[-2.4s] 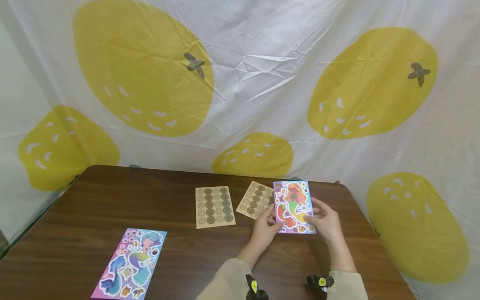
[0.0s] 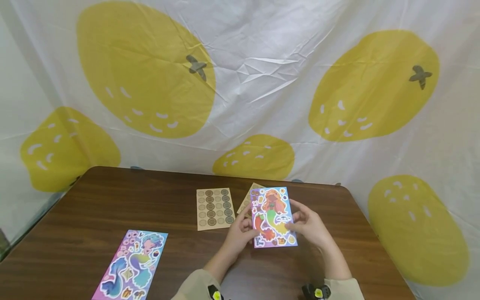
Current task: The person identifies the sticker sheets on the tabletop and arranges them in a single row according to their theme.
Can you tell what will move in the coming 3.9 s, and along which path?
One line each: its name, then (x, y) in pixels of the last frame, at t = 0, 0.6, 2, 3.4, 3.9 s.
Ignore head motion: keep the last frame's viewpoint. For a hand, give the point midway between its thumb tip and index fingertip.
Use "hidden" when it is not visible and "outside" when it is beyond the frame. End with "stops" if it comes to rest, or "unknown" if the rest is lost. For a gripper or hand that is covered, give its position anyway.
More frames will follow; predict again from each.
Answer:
red-haired mermaid sticker sheet: (273, 217) (263, 217) (237, 231) (210, 248) (200, 254)
left hand: (257, 214) (247, 214) (223, 222) (199, 229) (191, 234)
right hand: (287, 209) (278, 210) (256, 219) (234, 233) (226, 239)

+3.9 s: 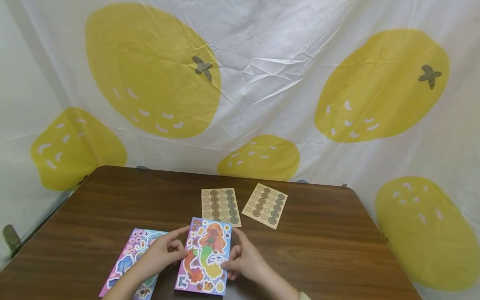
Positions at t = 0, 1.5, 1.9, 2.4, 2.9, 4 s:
red-haired mermaid sticker sheet: (205, 254) (194, 264) (191, 266) (190, 267) (190, 268) (192, 265)
left hand: (196, 234) (185, 243) stops
right hand: (231, 239) (219, 246) (216, 247) stops

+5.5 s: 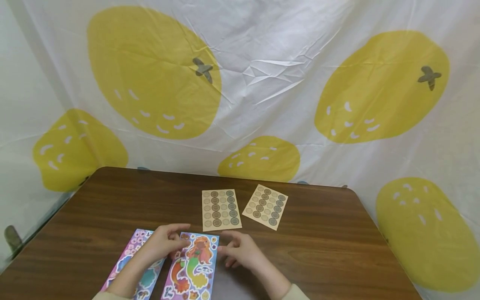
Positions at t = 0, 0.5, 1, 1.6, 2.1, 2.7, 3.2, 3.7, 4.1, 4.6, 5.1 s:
left hand: (196, 229) (198, 220) (200, 210) (204, 206) (207, 206) (208, 207) (210, 208) (213, 208) (216, 209) (219, 210) (220, 209)
right hand: (224, 234) (229, 226) (235, 217) (240, 212) (241, 210) (240, 212) (241, 212) (241, 211) (241, 211) stops

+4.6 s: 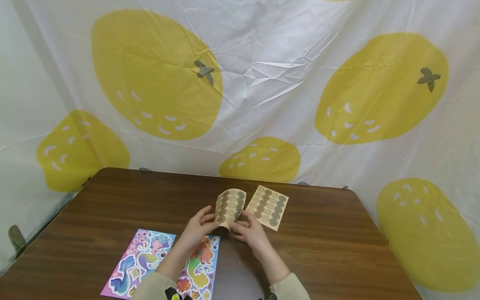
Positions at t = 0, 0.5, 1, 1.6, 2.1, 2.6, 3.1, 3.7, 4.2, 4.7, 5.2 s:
tan sheet of round stickers: (229, 208) (229, 207) (225, 205) (228, 205) (228, 205) (231, 206) (237, 211) (243, 218) (248, 229) (253, 233) (259, 238)
left hand: (220, 211) (221, 210) (221, 210) (220, 209) (220, 207) (221, 206) (224, 208) (231, 214) (234, 220) (239, 225) (244, 230)
right hand: (240, 213) (239, 214) (242, 212) (244, 210) (246, 208) (250, 208) (256, 212) (263, 218) (270, 224) (272, 231) (278, 230)

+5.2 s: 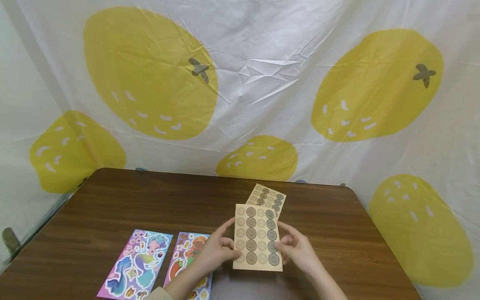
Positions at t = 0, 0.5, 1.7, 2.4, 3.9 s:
tan sheet of round stickers: (257, 237) (261, 244) (265, 264) stops
left hand: (241, 229) (244, 234) (248, 253) (249, 257) (250, 257)
right hand: (275, 229) (279, 233) (282, 249) unknown

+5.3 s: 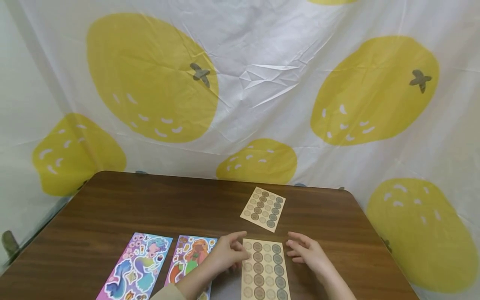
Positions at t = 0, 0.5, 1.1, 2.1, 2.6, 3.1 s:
left hand: (251, 237) (248, 227) (248, 212) (250, 202) stops
right hand: (288, 232) (291, 222) (288, 216) (285, 208) stops

